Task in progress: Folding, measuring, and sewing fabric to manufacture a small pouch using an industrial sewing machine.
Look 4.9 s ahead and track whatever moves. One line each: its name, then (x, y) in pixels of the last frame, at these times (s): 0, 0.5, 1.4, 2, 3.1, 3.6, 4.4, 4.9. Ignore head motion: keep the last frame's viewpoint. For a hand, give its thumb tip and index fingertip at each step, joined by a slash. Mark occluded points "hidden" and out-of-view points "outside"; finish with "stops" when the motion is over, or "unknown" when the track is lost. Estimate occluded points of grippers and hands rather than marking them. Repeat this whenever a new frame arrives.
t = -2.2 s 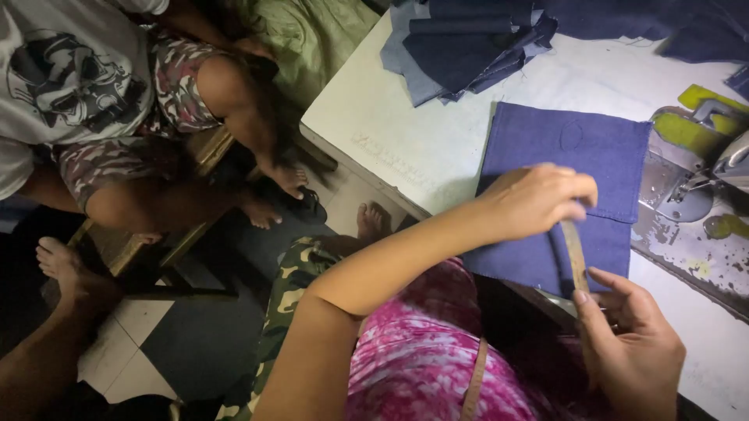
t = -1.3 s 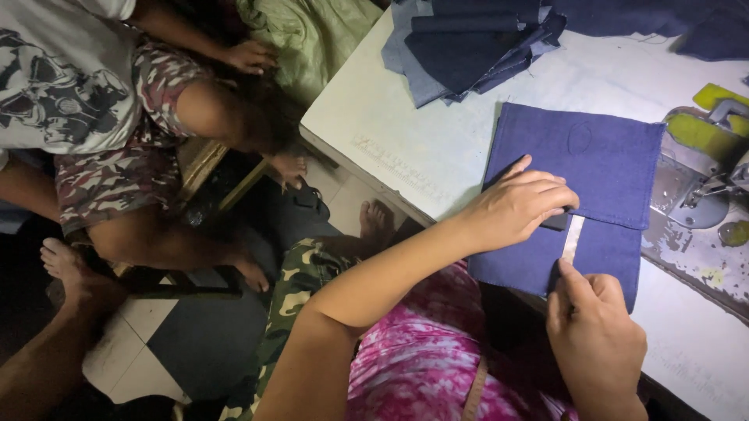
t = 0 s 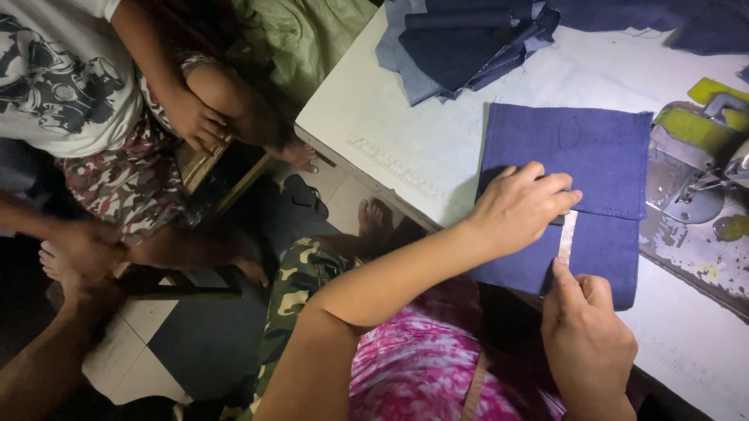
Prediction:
blue fabric pouch panel: (552, 239) (554, 236) (558, 236) (583, 245) (581, 247) (579, 266) (578, 273) (624, 237)
blue fabric flap: (568, 157) (567, 156) (570, 156) (571, 160) (570, 161) (576, 188) (585, 188) (643, 155)
small dark velcro square: (557, 219) (552, 216) hidden hidden hidden hidden hidden (623, 235)
tan measuring tape: (566, 237) (566, 237) (567, 240) (564, 270) (563, 272) (547, 319) (554, 310) hidden
left hand: (552, 199)/(577, 193) (553, 208)/(562, 202) (561, 218)/(570, 211) (573, 249)/(564, 218) (573, 248)/(564, 217) (570, 287)/(568, 245) (622, 230)/(653, 202) (681, 193)/(716, 163)
right hand: (556, 289)/(560, 263) (559, 283)/(560, 263) (562, 285)/(563, 260) (564, 342)/(558, 311) (558, 340)/(555, 311) (523, 407)/(515, 373) (607, 274)/(603, 251) (669, 248)/(670, 223)

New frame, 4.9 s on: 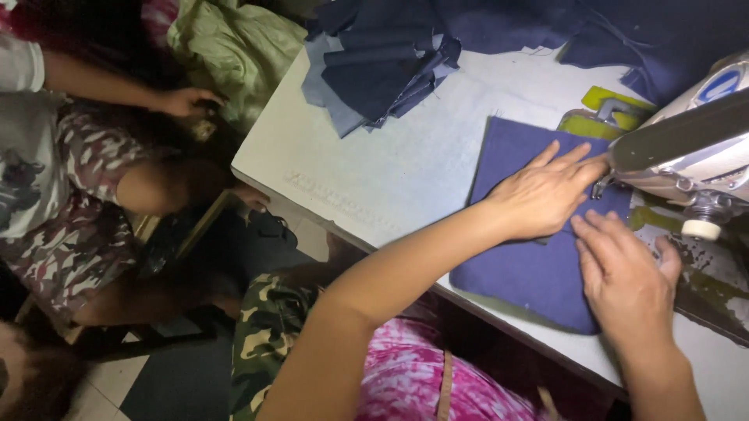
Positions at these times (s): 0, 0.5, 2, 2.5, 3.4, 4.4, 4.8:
blue fabric pouch panel: (541, 242) (548, 252) (555, 247) (563, 256) (562, 252) (567, 260) (566, 251)
blue fabric flap: (548, 164) (570, 190) (575, 177) (567, 183) (559, 178) (558, 174) (559, 170)
small dark velcro square: (543, 239) (549, 243) (553, 223) hidden hidden hidden (565, 226)
left hand: (583, 195)/(606, 165) (520, 238)/(544, 224) (546, 216)/(548, 209) (547, 265)/(550, 233) (555, 267)/(564, 229) (555, 275)/(557, 239) (553, 280)/(563, 232)
right hand: (580, 248)/(576, 224) (593, 263)/(589, 240) (565, 236)/(564, 221) (570, 232)/(563, 224) (570, 224)/(568, 219) (574, 223)/(582, 222) (585, 215)/(582, 204)

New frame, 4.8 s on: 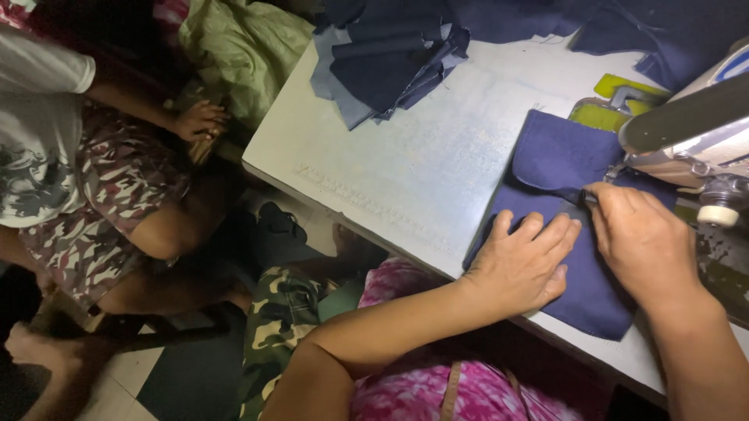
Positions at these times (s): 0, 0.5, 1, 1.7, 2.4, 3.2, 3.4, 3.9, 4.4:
blue fabric pouch panel: (577, 240) (577, 235) (582, 230) (586, 206) (587, 196) (583, 200) (582, 197) (583, 194) (586, 189)
small dark velcro square: (576, 214) (574, 214) (579, 213) (591, 189) (591, 176) stops
left hand: (563, 269)/(574, 220) (564, 266)/(576, 220) (567, 265)/(579, 219) (580, 239)/(591, 193) (581, 231)/(593, 186) (587, 190)/(583, 186) (586, 188)/(580, 182) (587, 186)/(578, 181) (589, 165)/(581, 172)
right hand: (597, 203)/(594, 193) (619, 210)/(597, 192) (723, 248)/(729, 232) (651, 188)/(643, 158) (616, 176)/(623, 171) (655, 205)/(678, 276) (637, 210)/(650, 188) (637, 206)/(655, 190) (647, 210)/(667, 202)

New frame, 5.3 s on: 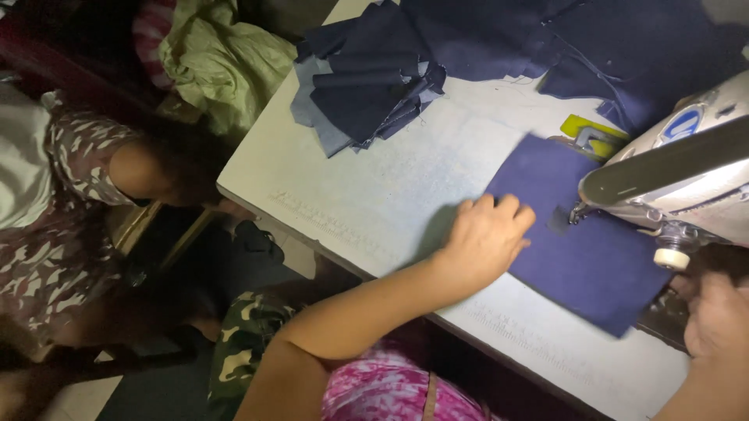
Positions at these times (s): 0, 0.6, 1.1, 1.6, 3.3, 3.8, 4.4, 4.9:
blue fabric pouch panel: (573, 236) (568, 234) (574, 224) (572, 220) (571, 225) (570, 216) stops
left hand: (526, 243)/(519, 221) (537, 238)/(550, 232) (538, 223)/(552, 220) (555, 171)/(584, 174) (545, 244)/(524, 214) (540, 232)/(563, 220) (552, 185)/(587, 182) (551, 179)/(584, 167)
right hand: (709, 267)/(717, 246) (642, 260)/(648, 244) (673, 249)/(691, 239) (680, 281)/(692, 254) (716, 258)/(716, 251) (719, 253)/(711, 268) (704, 254)/(705, 251) (693, 255)/(694, 248)

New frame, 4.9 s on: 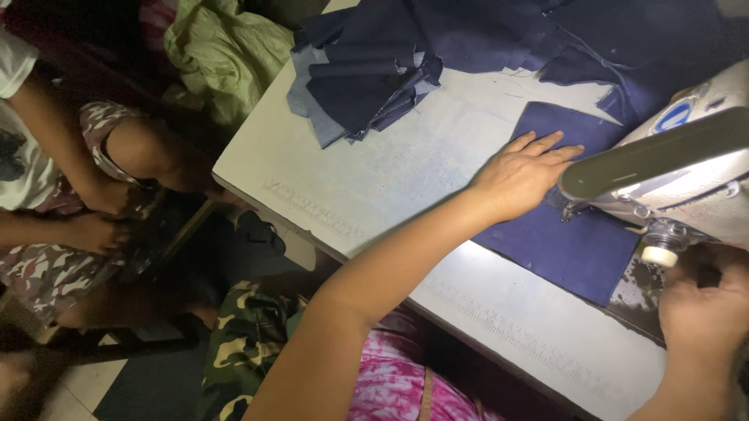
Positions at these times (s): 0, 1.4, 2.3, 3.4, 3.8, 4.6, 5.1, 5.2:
blue fabric pouch panel: (564, 208) (554, 213) (564, 205) (555, 227) stops
left hand: (546, 173)/(582, 161) (509, 213)/(554, 221) (548, 171)/(586, 169) (497, 260)/(520, 235) (495, 267)/(511, 243) stops
right hand: (691, 255)/(692, 247) (604, 294)/(572, 286) (675, 404)/(674, 364) outside outside outside outside outside

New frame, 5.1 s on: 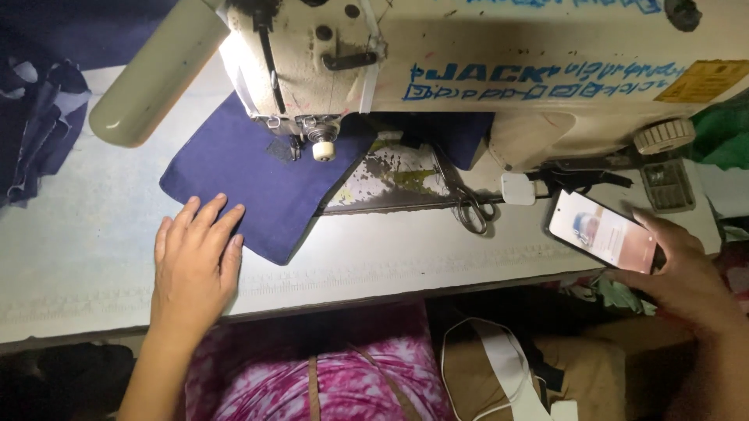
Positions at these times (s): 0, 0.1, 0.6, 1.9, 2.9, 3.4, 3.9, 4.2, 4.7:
blue fabric pouch panel: (263, 173) (262, 174) (265, 172) (268, 173) (269, 176) (279, 176) (289, 175) (276, 175) (267, 175)
black smartphone: (603, 233) (592, 228) (590, 224) (588, 226) hidden hidden hidden hidden hidden
left hand: (236, 241)/(240, 210) (237, 241)/(239, 211) (239, 240)/(241, 210) (239, 237)/(242, 208) (239, 136)/(258, 119) (239, 173)/(221, 162) (240, 169)/(251, 167) (264, 165)/(266, 140) (243, 162)/(254, 158)
right hand: (609, 275)/(630, 207) (599, 276)/(624, 207) (602, 250)/(617, 249) (506, 293)/(493, 289) (305, 272)/(264, 253) (379, 197)/(356, 190) (364, 204)/(363, 182) (328, 217)/(334, 217) (366, 175)/(342, 179)

